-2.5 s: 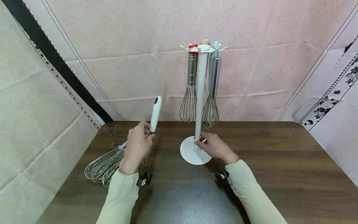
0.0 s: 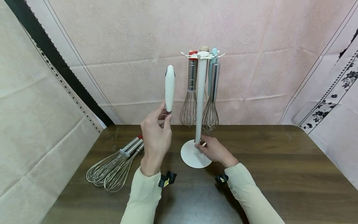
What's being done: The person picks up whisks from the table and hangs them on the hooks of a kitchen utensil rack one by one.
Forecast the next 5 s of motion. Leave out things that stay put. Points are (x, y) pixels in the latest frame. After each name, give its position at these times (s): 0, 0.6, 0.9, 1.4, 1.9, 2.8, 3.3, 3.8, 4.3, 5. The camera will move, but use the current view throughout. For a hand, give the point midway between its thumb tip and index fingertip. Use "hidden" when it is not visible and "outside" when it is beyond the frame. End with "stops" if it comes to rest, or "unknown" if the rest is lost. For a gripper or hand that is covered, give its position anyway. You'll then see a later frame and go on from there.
white-handled whisk: (169, 110) (171, 100) (171, 98) (175, 95) (178, 96) (185, 99) stops
left hand: (167, 107) (170, 97) (169, 94) (174, 92) (178, 92) (185, 98) (180, 100) (176, 108) (170, 116) (166, 126)

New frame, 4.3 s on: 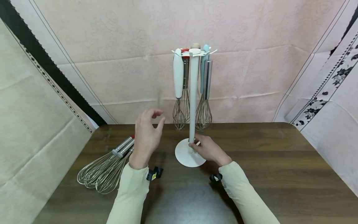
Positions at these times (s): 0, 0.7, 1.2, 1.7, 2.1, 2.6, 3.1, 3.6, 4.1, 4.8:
steel whisk with hanging loop: (125, 159) (125, 159) (125, 159) (125, 159) (125, 159) (132, 150) (132, 150) (131, 149) (132, 145) (133, 140)
left hand: (163, 115) (159, 125) (154, 133) (139, 145) (130, 152) (125, 160) (123, 160) (123, 157) (125, 153) (129, 147)

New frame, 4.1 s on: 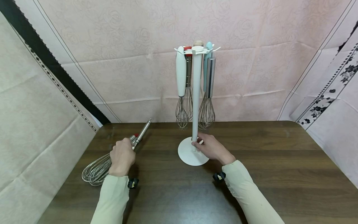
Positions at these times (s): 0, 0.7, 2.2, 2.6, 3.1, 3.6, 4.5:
steel whisk with hanging loop: (135, 144) (136, 139) (139, 134) (140, 133) (141, 132) (141, 131) (144, 128)
left hand: (128, 151) (132, 146) (137, 139) (139, 138) (140, 135) (141, 134) (144, 131)

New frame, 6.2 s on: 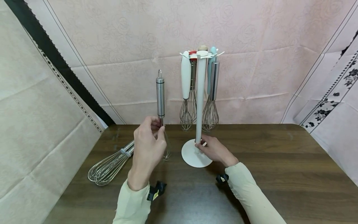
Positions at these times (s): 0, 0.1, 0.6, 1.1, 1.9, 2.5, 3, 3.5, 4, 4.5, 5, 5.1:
steel whisk with hanging loop: (162, 121) (163, 120) (168, 116) (175, 112) (183, 106) (187, 110) stops
left hand: (162, 125) (163, 124) (169, 120) (174, 116) (182, 112) (187, 114) (186, 115) (190, 119) (187, 117) (178, 116) (171, 119) (169, 120)

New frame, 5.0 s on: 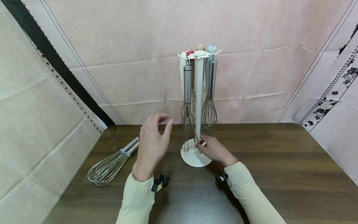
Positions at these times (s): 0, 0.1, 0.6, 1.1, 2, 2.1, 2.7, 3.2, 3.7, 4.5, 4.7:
left hand: (170, 119) (167, 120) (156, 127) (144, 134) (131, 152) (129, 153) (122, 158) (124, 159) (125, 160) (126, 157) (127, 156)

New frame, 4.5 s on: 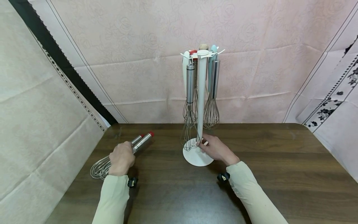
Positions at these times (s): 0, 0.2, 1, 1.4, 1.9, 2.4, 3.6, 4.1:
steel whisk with red cap: (134, 149) (134, 148) (134, 141) (135, 138) (137, 134) (141, 132) (151, 127) (155, 124)
left hand: (129, 156) (130, 154) (131, 145) (133, 140) (136, 137) (140, 134) (155, 127) (160, 125)

